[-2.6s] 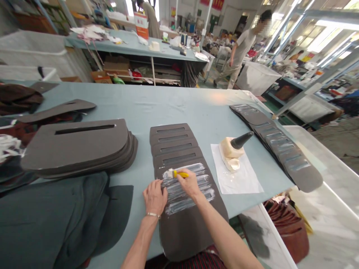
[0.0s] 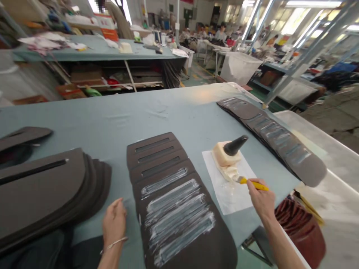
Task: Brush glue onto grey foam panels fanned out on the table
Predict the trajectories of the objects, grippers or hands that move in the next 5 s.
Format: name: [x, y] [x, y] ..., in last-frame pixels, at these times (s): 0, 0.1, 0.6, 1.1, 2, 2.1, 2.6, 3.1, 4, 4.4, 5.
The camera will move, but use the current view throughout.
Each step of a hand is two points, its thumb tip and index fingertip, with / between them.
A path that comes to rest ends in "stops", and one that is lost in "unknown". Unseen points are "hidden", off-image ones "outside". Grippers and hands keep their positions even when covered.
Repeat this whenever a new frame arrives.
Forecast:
yellow-handled glue brush: [250, 182] [244, 183] [141, 172] [155, 161] [133, 179] [147, 175] [147, 168] [156, 169] [138, 192] [137, 198] [150, 193]
left hand: [122, 201]/[121, 197] [124, 197]/[122, 194] [129, 189]/[130, 183] [129, 188]/[130, 183] [128, 193]/[131, 187] [130, 196]/[134, 188] [130, 196]/[134, 188] [130, 196]/[134, 188] [129, 205]/[132, 197] [136, 210]/[137, 203] [131, 217]/[135, 207]
right hand: [249, 181]/[248, 181] [242, 182]/[241, 182] [140, 171]/[141, 171] [154, 162]/[154, 163] [136, 177]/[135, 178] [149, 173]/[149, 174] [148, 169]/[147, 168] [159, 169]/[157, 169] [143, 191]/[140, 191] [148, 193]/[144, 193] [153, 192]/[151, 192]

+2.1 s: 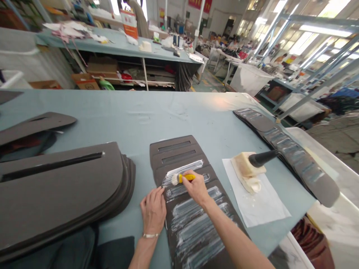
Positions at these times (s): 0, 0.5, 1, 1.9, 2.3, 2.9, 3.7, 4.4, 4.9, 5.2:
yellow-handled glue brush: [183, 178] [186, 171] [191, 173] [179, 195] [178, 201] [190, 197] [213, 186] [203, 197] [219, 181] [220, 179]
left hand: [163, 197]/[166, 190] [163, 197]/[166, 189] [163, 197]/[165, 189] [164, 207]/[165, 199] [169, 212]/[170, 205] [166, 220]/[168, 209] [171, 221]/[172, 210] [171, 221]/[173, 210] [169, 212]/[170, 204] [170, 210]/[171, 203]
right hand: [187, 176]/[184, 177] [188, 172]/[185, 171] [195, 173]/[192, 172] [185, 195]/[181, 194] [188, 197]/[184, 196] [194, 196]/[191, 196] [214, 192]/[210, 191] [211, 196]/[207, 196] [222, 180]/[219, 180] [222, 178]/[219, 178]

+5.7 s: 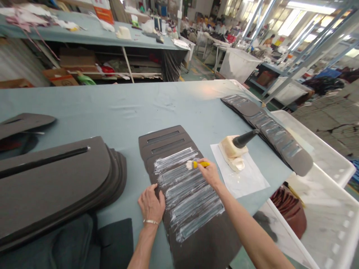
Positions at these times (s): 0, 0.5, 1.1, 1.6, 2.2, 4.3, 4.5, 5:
yellow-handled glue brush: [198, 164] [170, 190] [178, 205] [220, 179] [213, 200] [258, 171] [228, 158] [158, 145]
left hand: [160, 192]/[157, 185] [161, 204]/[163, 195] [166, 223]/[169, 213] [168, 221]/[169, 212] [168, 226]/[165, 218] unknown
right hand: [198, 165]/[196, 166] [175, 188]/[172, 187] [182, 204]/[178, 205] [217, 184]/[213, 185] [214, 203]/[211, 202] [258, 169]/[255, 169] [231, 157]/[229, 158] [163, 143]/[161, 144]

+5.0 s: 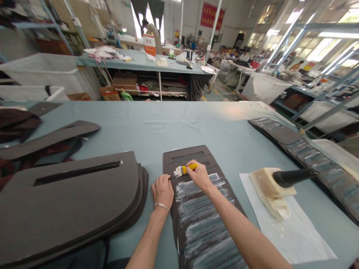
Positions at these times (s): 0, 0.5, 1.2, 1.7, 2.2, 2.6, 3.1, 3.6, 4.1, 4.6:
yellow-handled glue brush: [186, 169] [183, 171] [193, 152] [188, 151] [205, 150] [225, 156] [335, 231] [319, 230] [294, 212] [191, 154]
left hand: [169, 181]/[171, 178] [169, 181]/[171, 177] [166, 170]/[168, 165] stops
right hand: [192, 167]/[190, 168] [190, 168]/[188, 168] [194, 152]/[193, 153] [190, 150]/[188, 150] [207, 148]/[205, 148] [224, 155]/[225, 155] [334, 224]/[333, 232] [317, 224]/[316, 227] [290, 209]/[292, 212] [191, 152]/[192, 153]

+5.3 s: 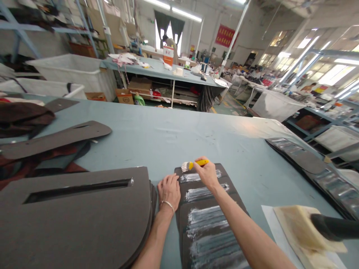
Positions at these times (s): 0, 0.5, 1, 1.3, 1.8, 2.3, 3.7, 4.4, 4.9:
yellow-handled glue brush: [194, 164] [205, 164] [193, 164] [227, 163] [198, 175] [208, 179] [213, 203] [250, 200] [243, 191]
left hand: [178, 181]/[180, 177] [178, 182]/[180, 177] [179, 181]/[180, 177] [179, 181]/[180, 177] [180, 192]/[184, 188] [181, 196]/[184, 190] [183, 219]/[186, 210] [186, 224]/[189, 214] [186, 223]/[189, 214]
right hand: [197, 164]/[197, 164] [205, 163]/[204, 162] [194, 162]/[193, 162] [227, 162]/[226, 162] [202, 174]/[200, 174] [209, 178]/[207, 178] [215, 203]/[212, 203] [249, 199]/[247, 199] [246, 190]/[243, 190]

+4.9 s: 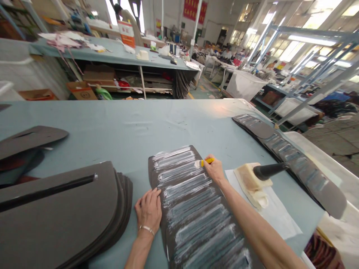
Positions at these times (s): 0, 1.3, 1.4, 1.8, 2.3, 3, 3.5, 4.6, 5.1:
yellow-handled glue brush: [204, 162] [195, 156] [201, 152] [168, 158] [186, 149] [197, 141] [174, 158] [199, 151] [174, 171]
left hand: [159, 198]/[161, 191] [154, 183]/[156, 176] [154, 181]/[156, 176] [153, 174]/[156, 170] [154, 173]/[155, 169] [154, 173]/[156, 169] [152, 184]/[155, 178] [157, 182]/[157, 177] [158, 194]/[161, 188]
right hand: [206, 161]/[205, 162] [196, 156]/[195, 156] [202, 151]/[202, 151] [172, 157]/[171, 156] [186, 148]/[185, 149] [196, 141]/[196, 141] [176, 158]/[175, 158] [199, 149]/[198, 149] [176, 171]/[175, 171]

